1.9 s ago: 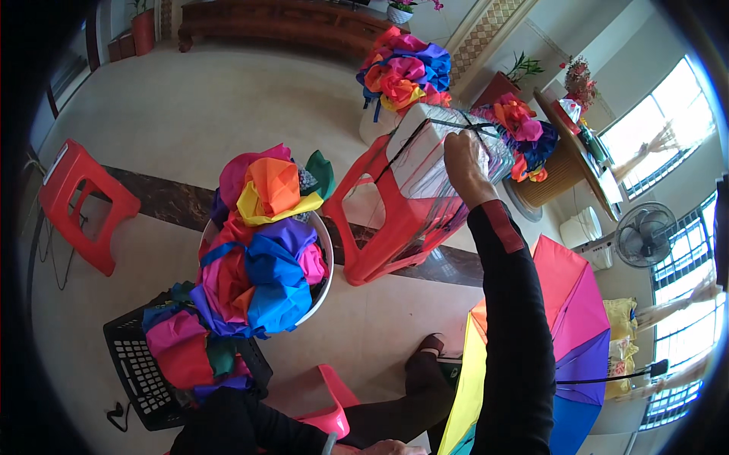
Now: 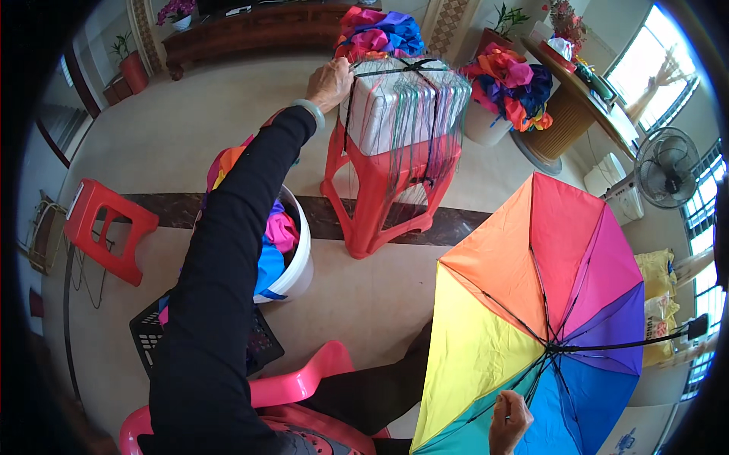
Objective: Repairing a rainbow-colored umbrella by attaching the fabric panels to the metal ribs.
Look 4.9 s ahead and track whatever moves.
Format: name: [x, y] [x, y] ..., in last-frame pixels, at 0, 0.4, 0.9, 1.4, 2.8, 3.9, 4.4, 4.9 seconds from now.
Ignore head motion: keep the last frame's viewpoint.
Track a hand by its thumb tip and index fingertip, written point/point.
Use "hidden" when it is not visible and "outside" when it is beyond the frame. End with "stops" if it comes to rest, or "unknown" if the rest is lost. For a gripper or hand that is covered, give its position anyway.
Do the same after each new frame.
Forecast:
rainbow umbrella: [538, 330] [538, 330] [538, 330] [538, 330] [538, 330] [522, 389] [487, 375] [478, 380]
blue-handled thread snips: [347, 63] [316, 62] [407, 245] [406, 256] hidden [464, 368] [441, 380] [425, 376]
needle with pink thread: hidden hidden [473, 295] [455, 308] [553, 434] outside [504, 452] [491, 442]
left hand: [350, 68]/[341, 69] [333, 68]/[330, 75] [450, 273]/[440, 273] [446, 217]/[450, 236] [512, 403]/[498, 398] [459, 367]/[456, 360] [433, 383]/[430, 379] [425, 384]/[419, 390]
right hand: [502, 400]/[504, 396] [499, 398]/[501, 396] [488, 345]/[499, 313] [475, 448]/[471, 447] outside outside [520, 451]/[521, 444] [450, 393]/[450, 393]

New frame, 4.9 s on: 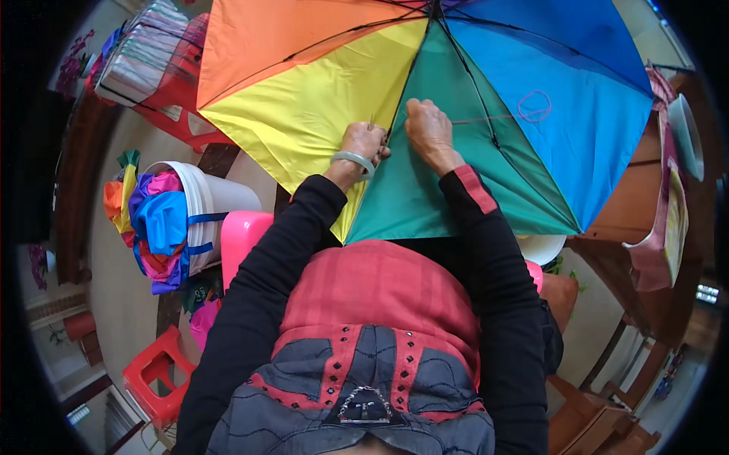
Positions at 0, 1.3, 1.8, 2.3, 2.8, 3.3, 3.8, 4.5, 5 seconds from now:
rainbow umbrella: [424, 82] [418, 97] [417, 98] [414, 98] [414, 97] [414, 97] [412, 94] [432, 85] [431, 77]
blue-handled thread snips: [371, 125] [362, 122] [358, 128] [356, 141] [353, 139] [354, 140] [353, 136] [376, 118] [370, 124]
needle with pink thread: [513, 114] [495, 116] [491, 113] [486, 113] [486, 110] [485, 110] [482, 107] [522, 132] [434, 149]
left hand: [383, 130]/[385, 140] [377, 127]/[380, 134] [368, 126]/[371, 132] [367, 126]/[368, 132] [368, 124]/[371, 133] [368, 123]/[371, 132] [370, 126]/[371, 133] [394, 120]/[387, 138] [391, 131]/[388, 142]
right hand: [413, 114]/[415, 114] [399, 130]/[395, 132] [393, 136]/[389, 137] [391, 134]/[386, 136] [388, 133]/[385, 136] [389, 132]/[384, 136] [386, 132]/[381, 136] [680, 166]/[682, 167] [464, 108]/[460, 113]

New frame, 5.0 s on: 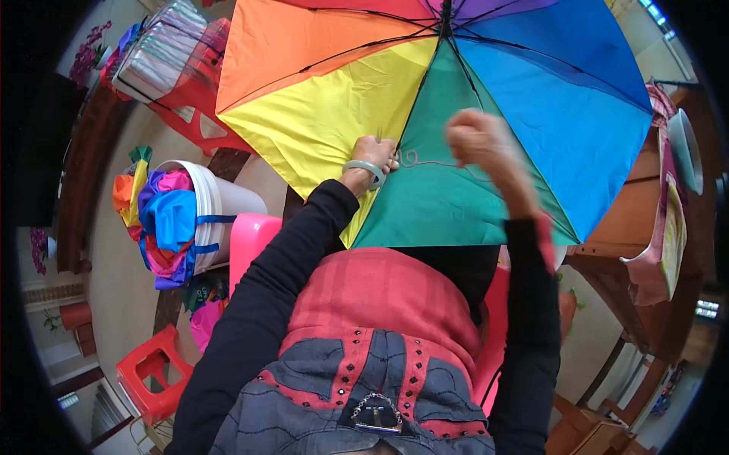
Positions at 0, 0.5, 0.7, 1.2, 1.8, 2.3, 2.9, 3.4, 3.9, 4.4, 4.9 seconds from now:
rainbow umbrella: [439, 93] [433, 106] [434, 108] [431, 110] [430, 111] [430, 113] [428, 116] [427, 116] [427, 116] [434, 113] [432, 107]
blue-handled thread snips: [378, 136] [375, 137] [374, 136] [374, 137] [365, 137] [366, 139] [368, 151] [366, 152] [368, 151] [375, 149] [377, 137]
needle with pink thread: [439, 163] [461, 165] [461, 165] [456, 164] [457, 163] [454, 164] [453, 164] [454, 164] [453, 164] [450, 163] [409, 163]
left hand: [397, 144]/[394, 154] [388, 144]/[387, 151] [389, 144]/[388, 151] [390, 143]/[387, 149] [378, 140]/[378, 144] [380, 141]/[381, 149] [381, 139]/[381, 148] [379, 138]/[380, 146] [384, 138]/[383, 146] [390, 142]/[389, 148] [391, 144]/[392, 150]
right hand: [468, 125]/[464, 129] [404, 151]/[411, 149] [403, 153]/[409, 151] [401, 145]/[406, 145] [403, 170]/[412, 153] [402, 165]/[414, 152] [400, 173]/[412, 156] [399, 172]/[413, 156] [401, 167]/[414, 155] [409, 145]/[411, 149] [418, 144]/[419, 143]

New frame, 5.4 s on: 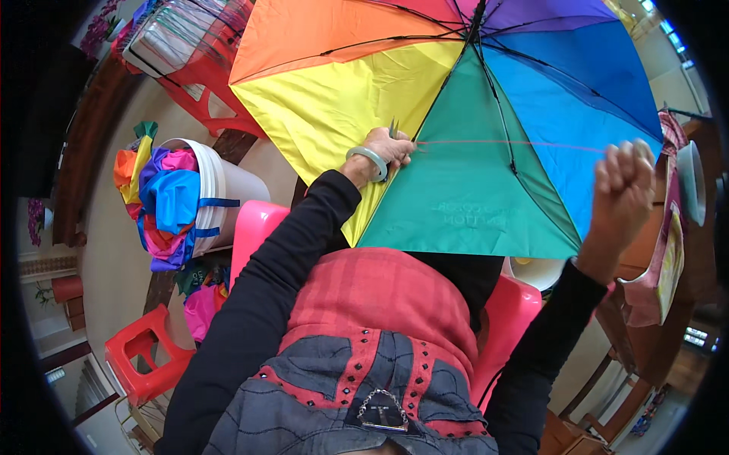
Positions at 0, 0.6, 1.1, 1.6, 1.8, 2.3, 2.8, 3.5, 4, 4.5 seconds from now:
rainbow umbrella: [453, 100] [468, 67] [466, 57] [465, 56] [465, 56] [464, 61] [470, 60] [468, 65] [457, 58] [465, 67]
blue-handled thread snips: [393, 131] [407, 90] [396, 80] [393, 79] [401, 87] [405, 92] [425, 100] [387, 70] [385, 77] [398, 82]
needle with pink thread: [507, 142] [547, 109] [467, 83] [469, 103] [440, 99] [495, 123] [536, 103] [453, 84] [421, 82] [527, 92]
left hand: [414, 145]/[411, 147] [408, 97]/[406, 92] [416, 89]/[413, 93] [408, 84]/[405, 88] [410, 94]/[406, 98] [407, 107]/[399, 104] [421, 106]/[420, 99] [409, 74]/[408, 81] [402, 81]/[399, 88] [410, 92]/[406, 98]
right hand: [640, 153]/[636, 161] [711, 168]/[709, 176] [543, 66]/[537, 66] [411, 104]/[408, 106] [475, 75]/[471, 78] [590, 116]/[589, 116] [658, 106]/[655, 101] [445, 106]/[441, 100] [497, 36]/[487, 36] [673, 107]/[663, 88]

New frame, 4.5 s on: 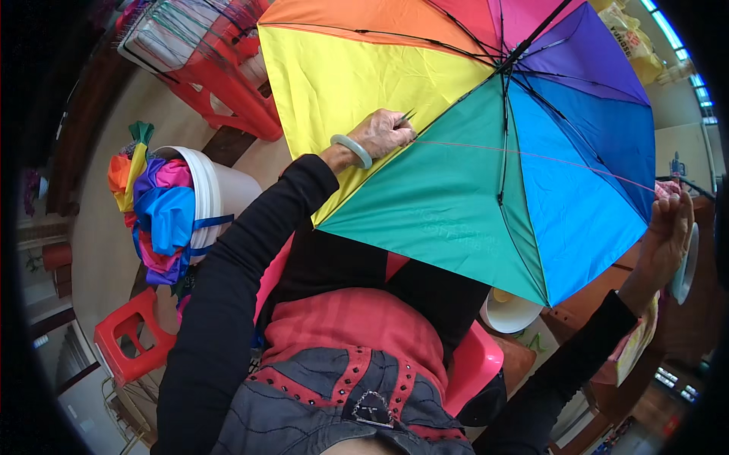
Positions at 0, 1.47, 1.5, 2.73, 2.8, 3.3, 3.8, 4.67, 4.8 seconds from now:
rainbow umbrella: [476, 114] [470, 120] [470, 120] [466, 115] [465, 115] [464, 113] [459, 120] [438, 144] [439, 145]
blue-handled thread snips: [402, 121] [408, 141] [408, 142] [424, 139] [425, 140] [430, 133] [410, 167] [390, 166] [390, 165]
needle with pink thread: [535, 156] [551, 209] [551, 209] hidden hidden hidden [568, 280] [505, 242] [504, 243]
left hand: [412, 134]/[408, 139] [403, 139]/[399, 139] [404, 139]/[399, 140] [420, 155]/[407, 150] [418, 150]/[409, 147] [419, 145]/[415, 145] [407, 179]/[403, 181] [403, 174]/[400, 184] [404, 174]/[399, 184]

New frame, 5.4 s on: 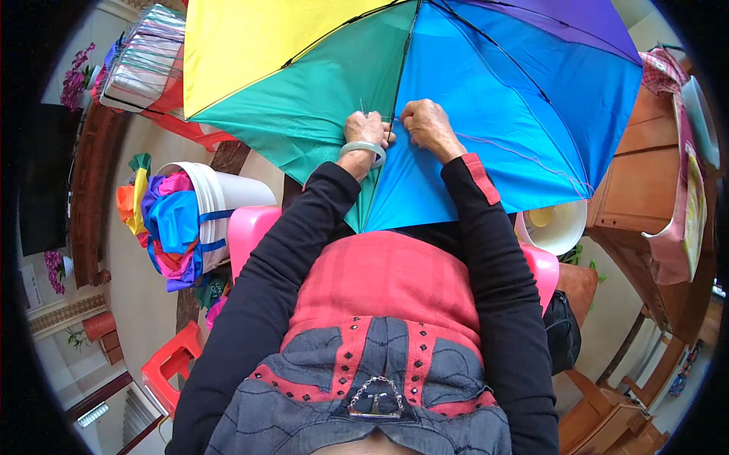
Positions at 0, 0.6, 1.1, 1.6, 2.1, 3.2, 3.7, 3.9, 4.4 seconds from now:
rainbow umbrella: [412, 82] [410, 82] [409, 83] [408, 83] [406, 83] [407, 82] [417, 72] [423, 63] [420, 63]
blue-handled thread snips: [363, 110] [367, 110] [359, 123] [362, 128] [361, 127] [364, 112] [375, 108] [378, 109] [382, 109]
needle with pink thread: [515, 152] [516, 153] [516, 157] [518, 159] [517, 159] [513, 159] [479, 139] [513, 157] [443, 97]
left hand: [378, 112]/[381, 120] [380, 112]/[382, 119] [373, 113]/[377, 119] [376, 113]/[376, 119] [376, 112]/[375, 118] [379, 113]/[378, 120] [391, 113]/[390, 124] [393, 115]/[392, 125] [392, 109]/[397, 128]
right hand: [408, 118]/[403, 119] [405, 122]/[398, 121] [406, 120]/[398, 116] [405, 120]/[397, 120] [399, 120]/[394, 120] [396, 118]/[392, 119] [449, 73]/[445, 77] [412, 116]/[413, 123] [552, 50]/[544, 50]

